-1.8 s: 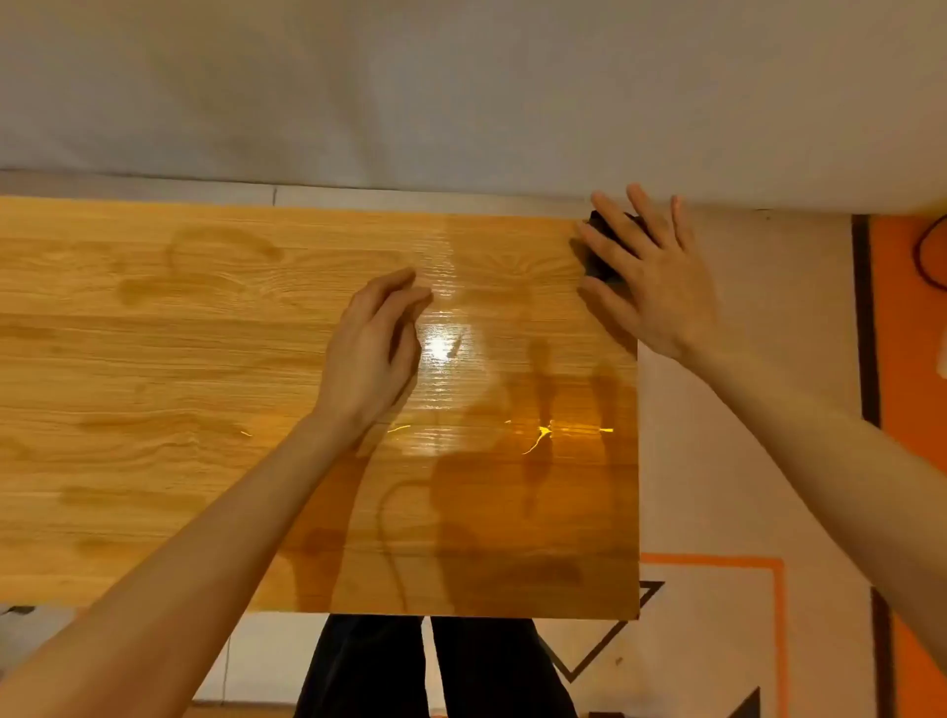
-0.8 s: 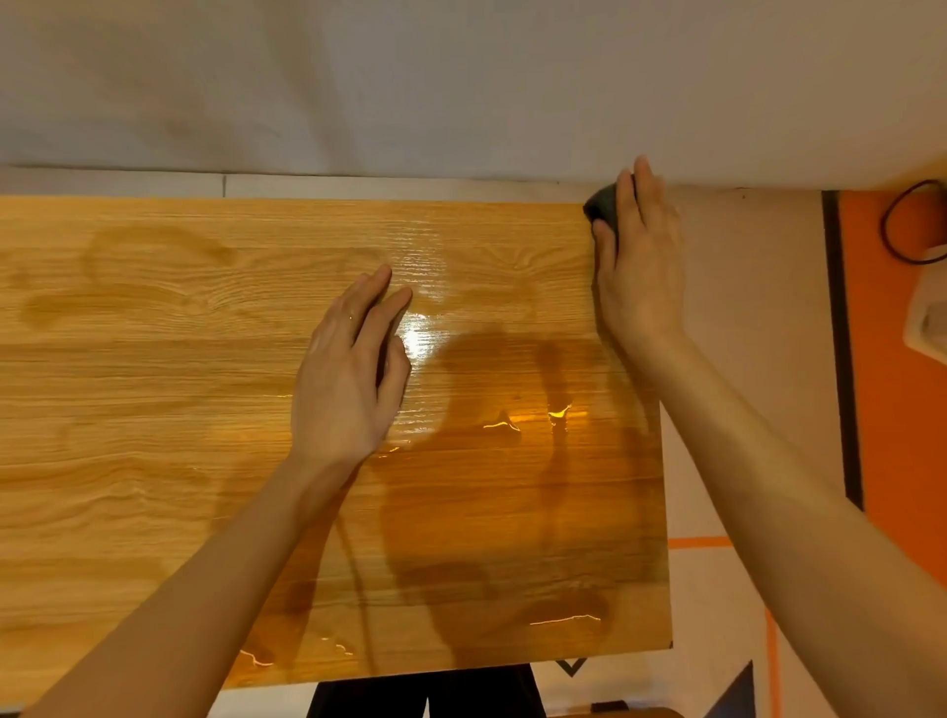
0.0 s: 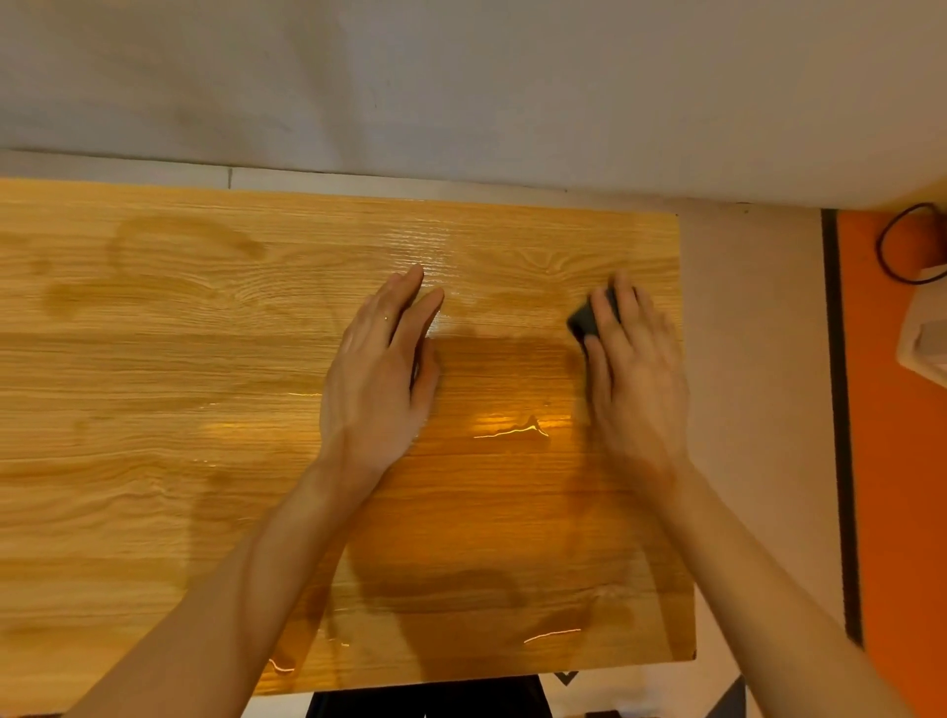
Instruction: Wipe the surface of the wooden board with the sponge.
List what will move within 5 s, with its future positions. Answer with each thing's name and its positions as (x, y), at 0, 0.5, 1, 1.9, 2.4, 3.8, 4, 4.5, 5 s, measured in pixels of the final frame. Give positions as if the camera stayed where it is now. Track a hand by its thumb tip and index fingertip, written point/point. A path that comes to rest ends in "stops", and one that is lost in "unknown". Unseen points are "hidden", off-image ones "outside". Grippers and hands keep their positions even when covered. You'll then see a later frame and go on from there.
dark sponge: (602, 318) (564, 324) (536, 350) (449, 295) (401, 317) (532, 357) (357, 380) (367, 407) (558, 486)
left hand: (425, 338)/(429, 288) (424, 335)/(430, 289) (302, 333)/(295, 277) (300, 337)/(292, 278) (297, 335)/(287, 278) (298, 440)/(290, 380) stops
right hand: (594, 335)/(599, 288) (555, 338)/(558, 292) (526, 371)/(535, 313) (442, 322)/(442, 266) (400, 350)/(389, 290) (515, 367)/(541, 322) (334, 415)/(345, 350) (363, 429)/(362, 374) (542, 508)/(557, 452)

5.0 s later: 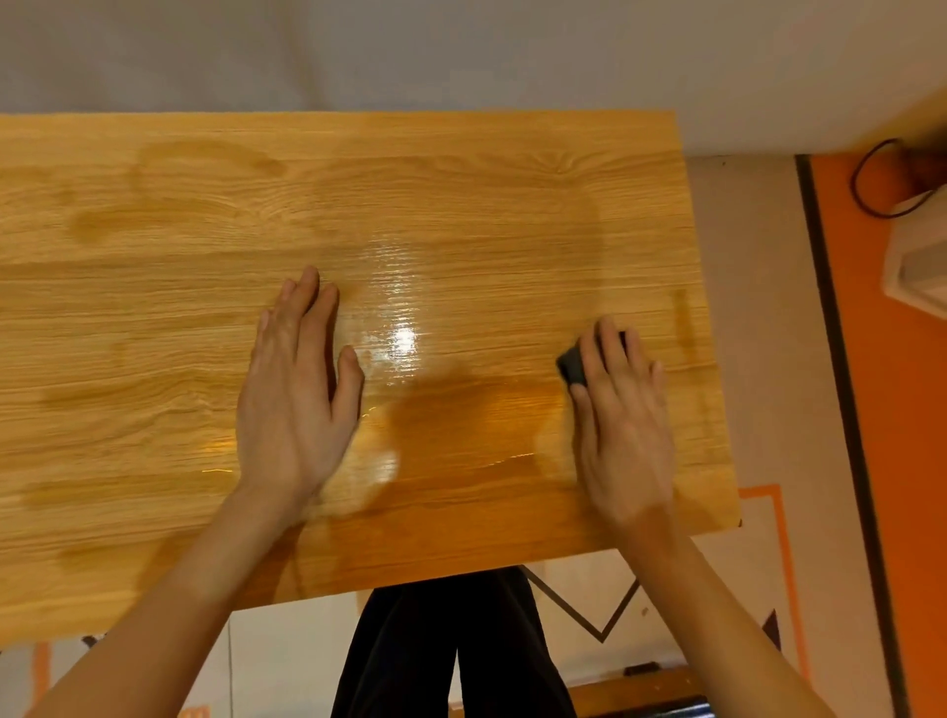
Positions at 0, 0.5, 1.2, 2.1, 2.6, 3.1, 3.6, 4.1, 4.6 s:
dark sponge: (595, 364) (641, 378) (674, 287) (617, 417) (540, 407) (460, 399) (425, 422) (404, 450) (406, 481)
left hand: (342, 343)/(321, 286) (342, 344)/(321, 286) (344, 356)/(324, 295) (345, 405)/(321, 344) (341, 405)/(318, 344) (342, 401)/(316, 342) (346, 427)/(322, 362) (354, 481)/(327, 417) (353, 482)/(325, 416)
right hand: (582, 385)/(590, 332) (631, 401)/(639, 348) (670, 291)/(677, 247) (606, 442)/(599, 385) (530, 430)/(518, 384) (447, 424)/(438, 378) (408, 450)/(402, 402) (389, 475)/(387, 423) (397, 508)/(392, 458)

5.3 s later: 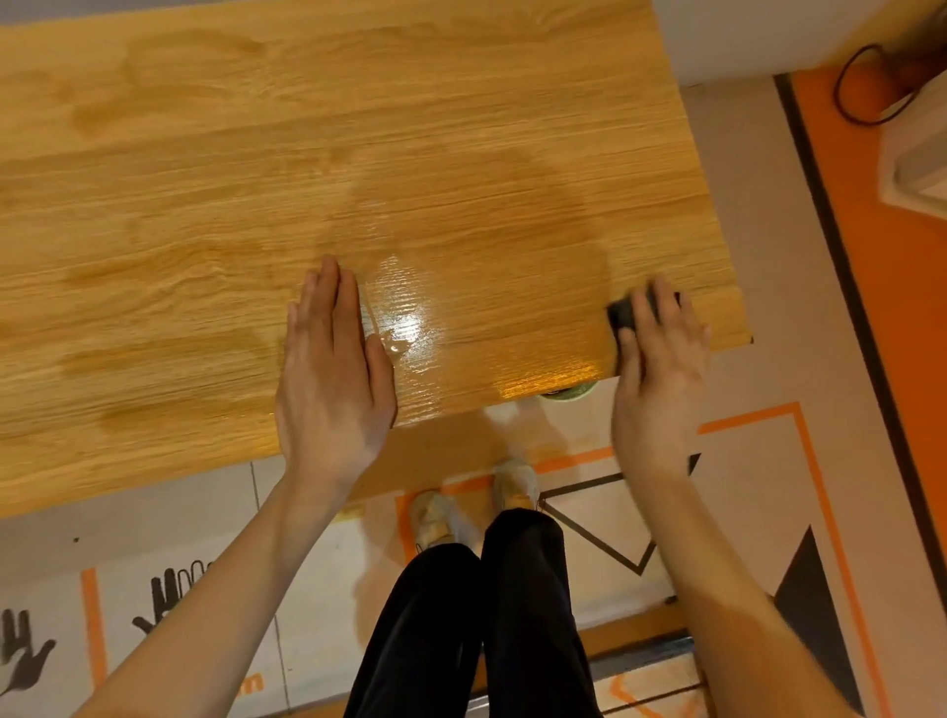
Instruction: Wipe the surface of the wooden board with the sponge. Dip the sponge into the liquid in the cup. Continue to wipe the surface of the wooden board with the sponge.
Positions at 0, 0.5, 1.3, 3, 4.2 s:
dark sponge: (644, 317) (688, 301) (635, 327) (766, 343) (689, 149)
left hand: (361, 330)/(334, 275) (365, 331)/(335, 275) (363, 329)/(335, 272) (516, 250)/(492, 183) (555, 216)/(540, 159)
right hand: (637, 330)/(647, 290) (677, 311)/(678, 272) (624, 339)/(634, 304) (774, 339)/(814, 327) (697, 147)/(697, 116)

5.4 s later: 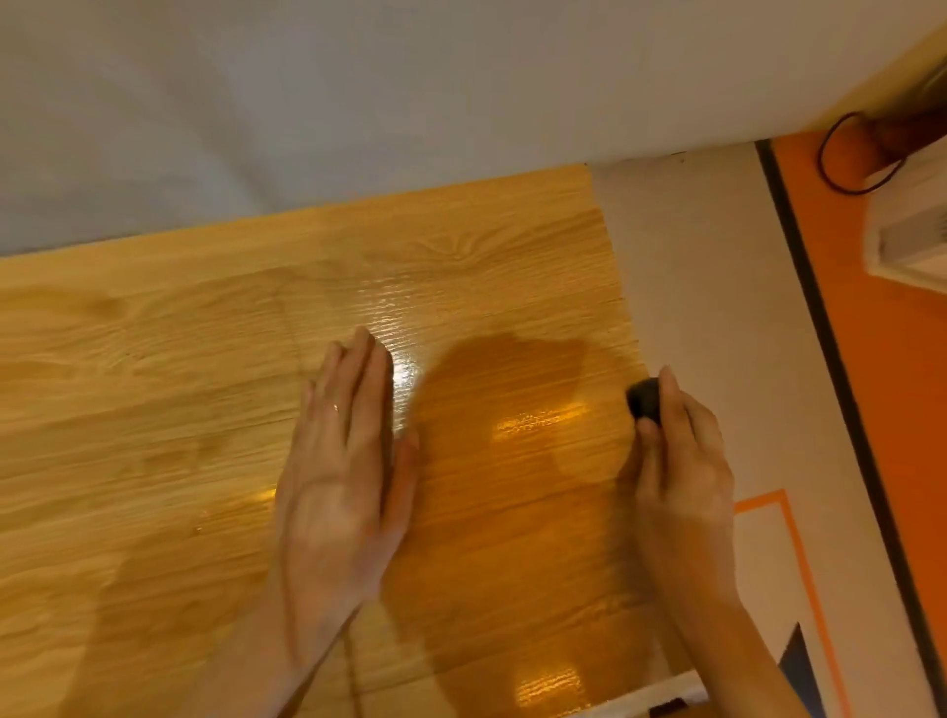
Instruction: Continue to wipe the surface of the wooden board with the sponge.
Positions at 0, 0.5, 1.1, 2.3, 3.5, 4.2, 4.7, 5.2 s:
dark sponge: (651, 404) (587, 182) (433, 179) (210, 221) (171, 261) (154, 352) (167, 256) (87, 264)
left hand: (405, 425)/(374, 347) (329, 354)/(288, 283) (334, 351)/(289, 283) (101, 403)/(34, 338) (81, 405)/(27, 340) (79, 410)/(41, 342) outside outside
right hand: (647, 416)/(660, 367) (586, 186)/(602, 143) (403, 157)/(413, 168) (168, 210)/(191, 202) (142, 265)/(151, 211) (137, 356)/(130, 309) (139, 248)/(157, 204) (46, 249)/(79, 223)

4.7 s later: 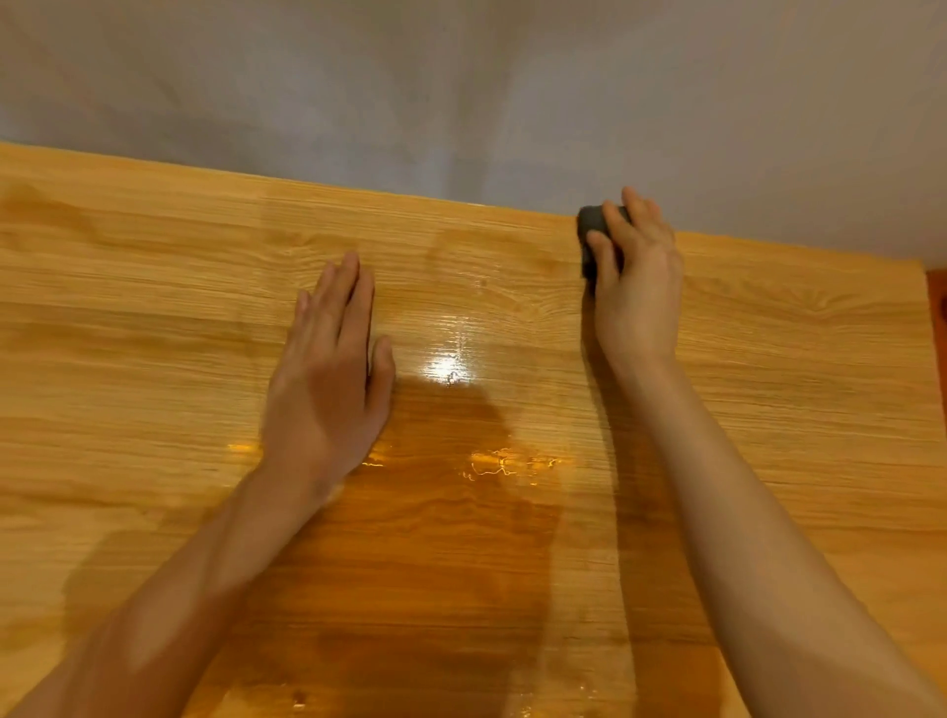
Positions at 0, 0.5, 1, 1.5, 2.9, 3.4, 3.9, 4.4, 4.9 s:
dark sponge: (605, 240) (546, 228) (436, 245) (469, 259) (590, 358) (552, 407) (484, 433) (461, 485) (488, 516)
left hand: (376, 330)/(351, 266) (378, 332)/(356, 267) (376, 332)/(357, 265) (373, 333)/(353, 266) (384, 445)/(363, 372) (385, 463)/(363, 389) (383, 459)/(363, 386) stops
right hand: (603, 229)/(612, 199) (543, 210)/(543, 195) (431, 243)/(437, 206) (459, 255)/(476, 214) (589, 360)/(596, 318) (553, 419)/(547, 375) (492, 468)/(485, 408) (456, 512)/(444, 450) (468, 549)/(476, 485)

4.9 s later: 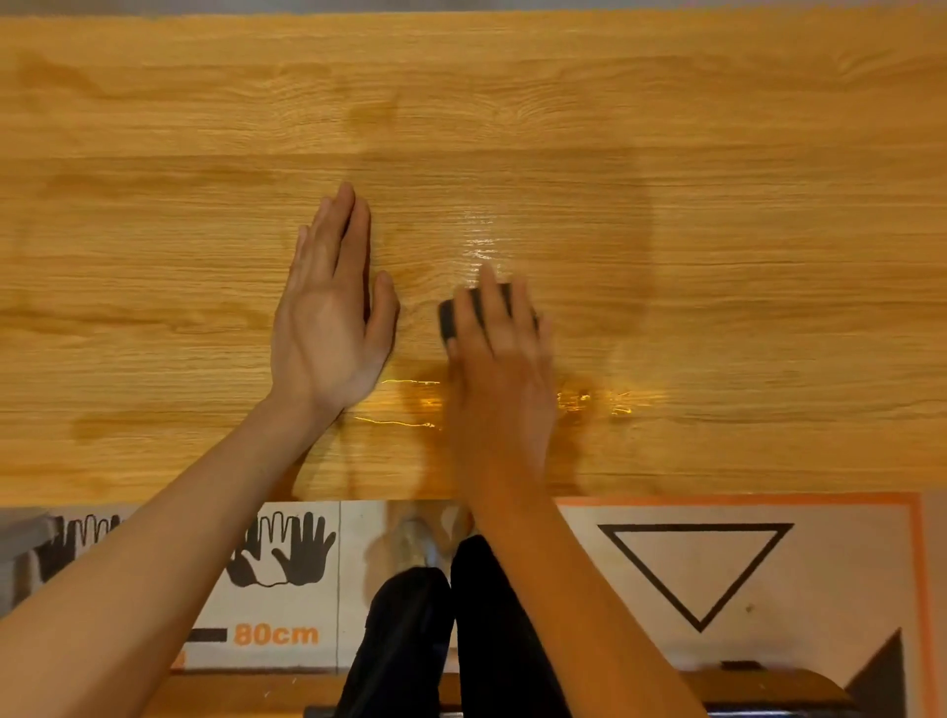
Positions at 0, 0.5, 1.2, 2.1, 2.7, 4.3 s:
dark sponge: (484, 318) (542, 347) (458, 411) (640, 467) (584, 493) (226, 500)
left hand: (376, 263)/(348, 197) (369, 341)/(351, 275) (375, 364)/(357, 297) (366, 385)/(338, 316) (365, 405)/(340, 335) (179, 371)/(163, 310)
right hand: (469, 356)/(467, 283) (521, 358)/(532, 314) (449, 423)/(453, 375) (642, 459)/(638, 420) (574, 500)/(577, 467) (229, 507)/(196, 479)

